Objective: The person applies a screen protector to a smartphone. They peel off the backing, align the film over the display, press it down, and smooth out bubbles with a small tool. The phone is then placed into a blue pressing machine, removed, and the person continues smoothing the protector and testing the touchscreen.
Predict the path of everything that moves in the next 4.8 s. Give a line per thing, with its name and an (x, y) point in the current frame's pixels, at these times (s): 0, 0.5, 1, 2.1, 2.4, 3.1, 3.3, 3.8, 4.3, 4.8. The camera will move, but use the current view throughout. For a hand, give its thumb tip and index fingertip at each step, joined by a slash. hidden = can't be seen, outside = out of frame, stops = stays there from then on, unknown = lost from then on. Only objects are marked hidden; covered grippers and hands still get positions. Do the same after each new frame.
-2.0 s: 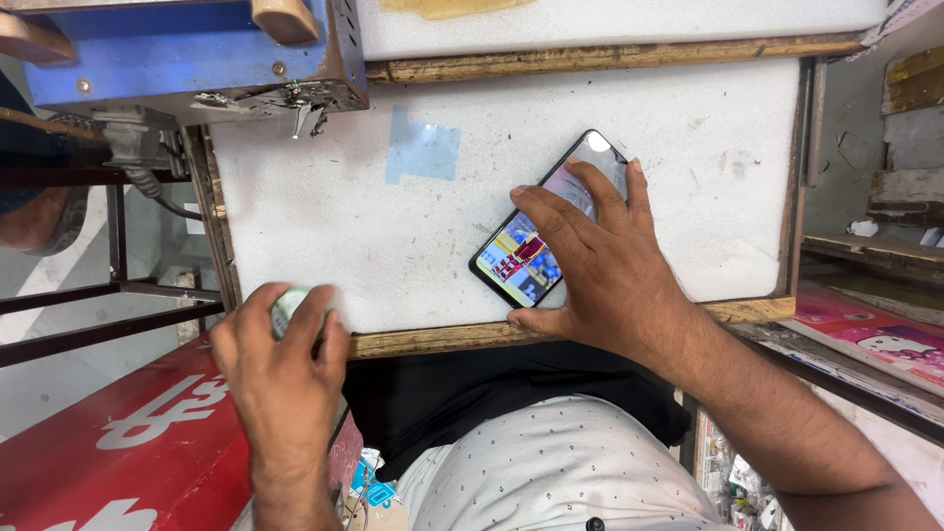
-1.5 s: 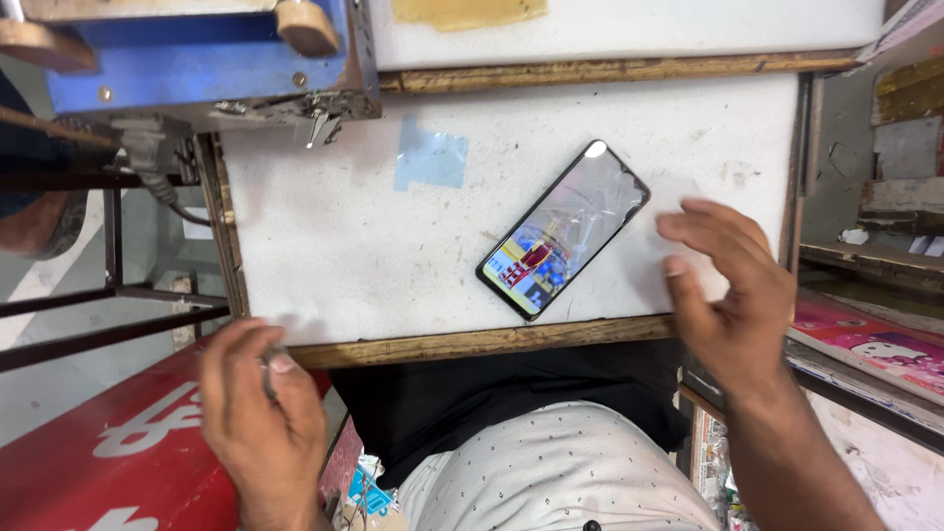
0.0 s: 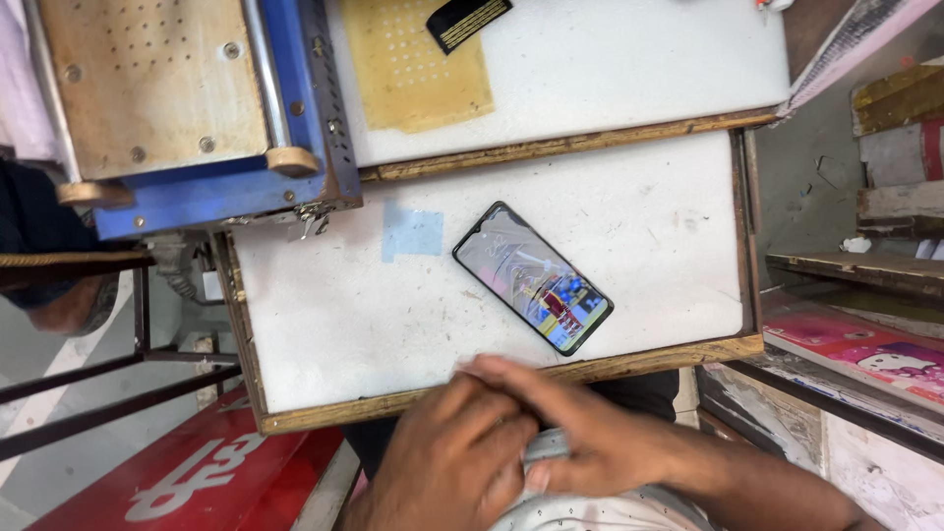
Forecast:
left hand: (512, 460)/(525, 424) (444, 363)/(450, 315) (436, 263)/(441, 241) (554, 190)/(562, 190) (363, 466)/(351, 442) (540, 339)/(510, 308) (541, 333)/(511, 304) (524, 321)/(499, 299) (432, 244)/(457, 219) (428, 247)/(451, 221)
right hand: (514, 474)/(495, 367) (652, 274)/(627, 306) (545, 218)/(549, 206) (719, 262)/(698, 267) (596, 436)/(581, 453) (577, 232)/(552, 217) (577, 233)/(552, 219) (625, 216)/(591, 219) (615, 187)/(595, 183) (584, 213)/(580, 198)

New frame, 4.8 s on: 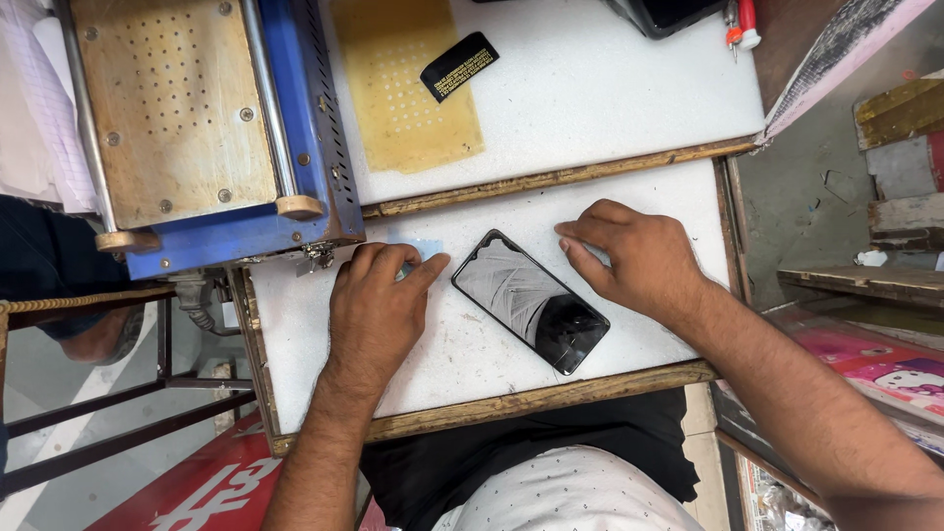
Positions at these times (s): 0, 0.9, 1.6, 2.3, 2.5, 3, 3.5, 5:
left hand: (423, 283)/(443, 258) (440, 339)/(453, 320) (433, 352)/(452, 336) (451, 343)/(448, 305) (506, 355)/(520, 280) (532, 345)/(572, 261) (527, 341)/(548, 235) (538, 360)/(558, 261)
right hand: (568, 247)/(565, 232) (599, 353)/(583, 288) (598, 350)/(601, 305) (605, 331)/(600, 302) (686, 262)/(653, 281) (621, 276)/(609, 275) (600, 278)/(600, 277) (581, 280)/(607, 279)

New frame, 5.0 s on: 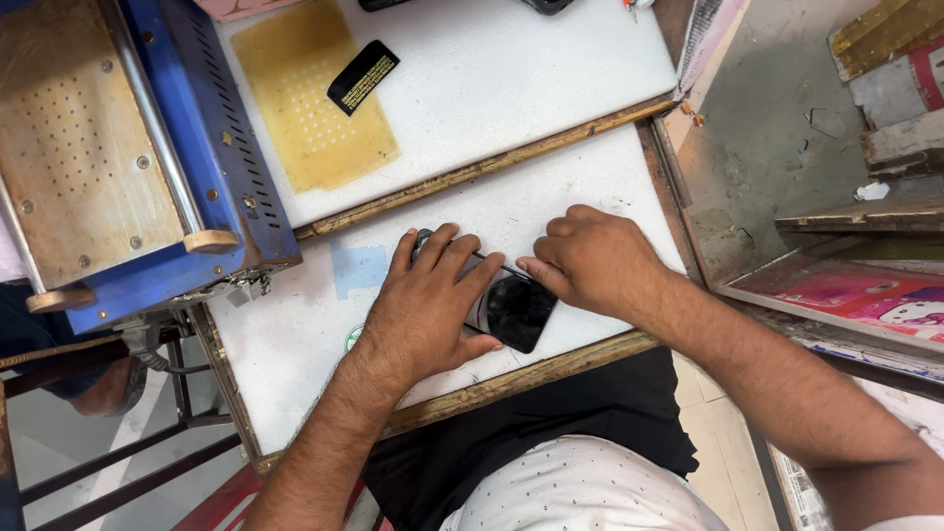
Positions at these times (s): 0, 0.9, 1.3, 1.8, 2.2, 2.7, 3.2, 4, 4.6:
black smartphone with cracked screen: (482, 292) (484, 294) (482, 293) (469, 301) (467, 304) (470, 298) stops
small green and white wire spool: (361, 344) hidden hidden (446, 350) (431, 349) (337, 425) (310, 419) stops
left hand: (494, 356)/(500, 256) (494, 356)/(500, 257) (493, 355)/(497, 258) (483, 360)/(445, 302) (453, 356)/(425, 325) (353, 417)/(321, 400) (473, 388)/(447, 308) (531, 372)/(516, 275) (526, 374)/(515, 278)
right hand: (526, 271)/(555, 267) (645, 316)/(670, 323) (700, 348)/(724, 343) (608, 342)/(624, 294) (492, 361)/(524, 278) (498, 355)/(531, 269) (685, 235)/(663, 250) (622, 264)/(638, 268) (542, 287)/(558, 274)

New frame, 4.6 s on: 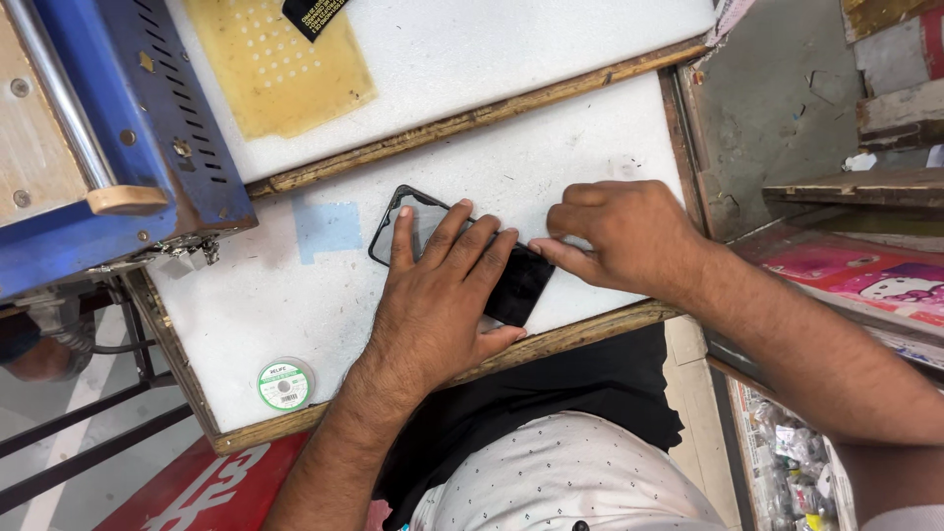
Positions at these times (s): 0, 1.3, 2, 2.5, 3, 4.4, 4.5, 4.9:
small green and white wire spool: (285, 385) (285, 385) (285, 385) (382, 309) (333, 400) (291, 365) stops
left hand: (516, 341)/(506, 235) (518, 342)/(509, 240) (464, 330)/(413, 278) (405, 316)/(396, 298) (350, 387)/(337, 368) (519, 351)/(514, 248) stops
right hand: (537, 245)/(555, 231) (720, 327)/(749, 322) (608, 330)/(638, 266) (484, 324)/(512, 236) (485, 322)/(517, 231) (843, 164)/(829, 161) (827, 170)/(824, 161) (595, 299)/(601, 244)

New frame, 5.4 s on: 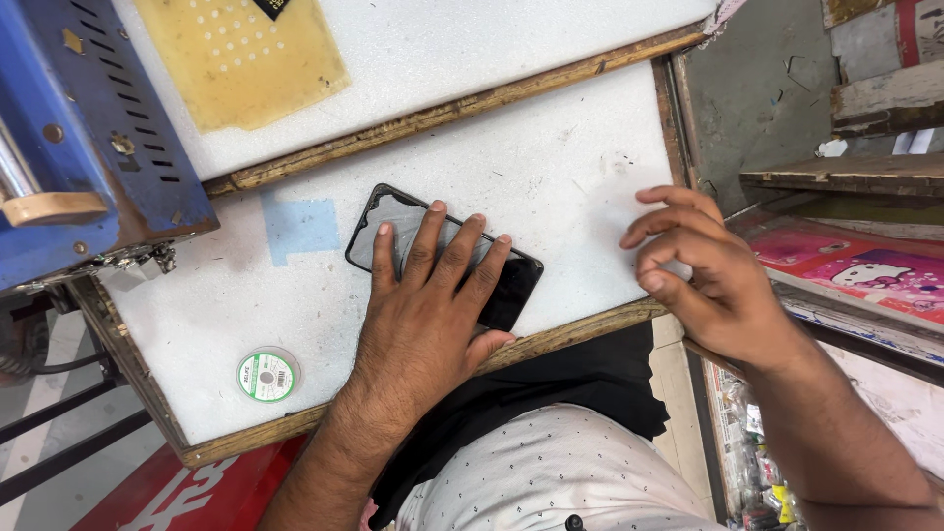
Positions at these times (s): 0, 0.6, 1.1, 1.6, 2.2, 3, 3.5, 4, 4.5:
right hand: (633, 277)/(636, 281) (708, 215)/(700, 221) (701, 265)/(716, 245) (831, 228)/(803, 226) (764, 218)/(748, 247) (645, 247)/(684, 245) (714, 278)/(747, 272) (715, 265)/(743, 271) (755, 299)/(798, 315)

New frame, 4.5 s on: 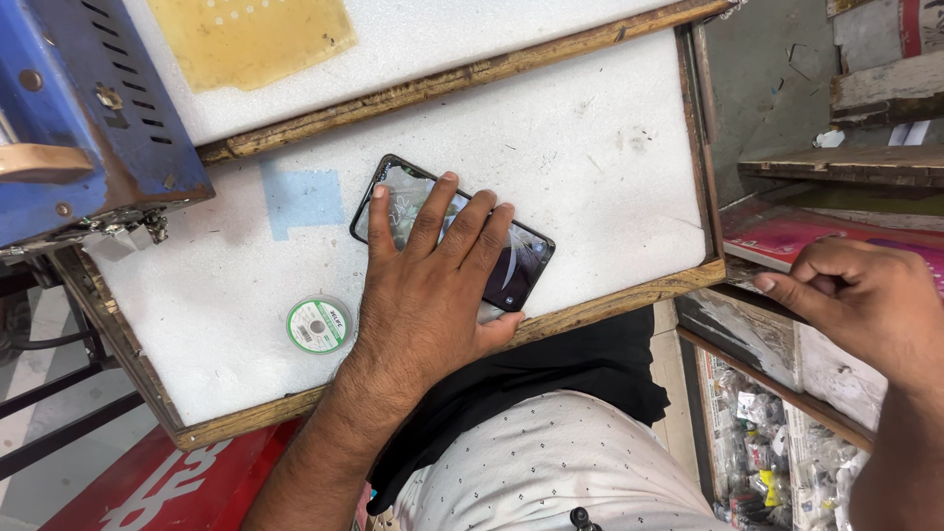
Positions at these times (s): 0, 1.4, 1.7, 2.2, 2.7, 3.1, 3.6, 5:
small green and white wire spool: (319, 324) (310, 301) (309, 303) (307, 298) (310, 289) (318, 272) (301, 261) (296, 255)
left hand: (517, 328)/(502, 214) (365, 318)/(349, 280) (367, 318)/(360, 286) (369, 316)/(364, 282) (358, 315)/(357, 286) (357, 300)/(360, 270) (354, 270)/(344, 255) (348, 263)/(345, 225)
right hand: (763, 283)/(806, 300) (459, 300)/(470, 191) (439, 290)/(454, 201) (445, 288)/(466, 208) (654, 194)/(642, 181) (519, 316)/(548, 221) (511, 323)/(545, 248) (556, 248)/(561, 227)

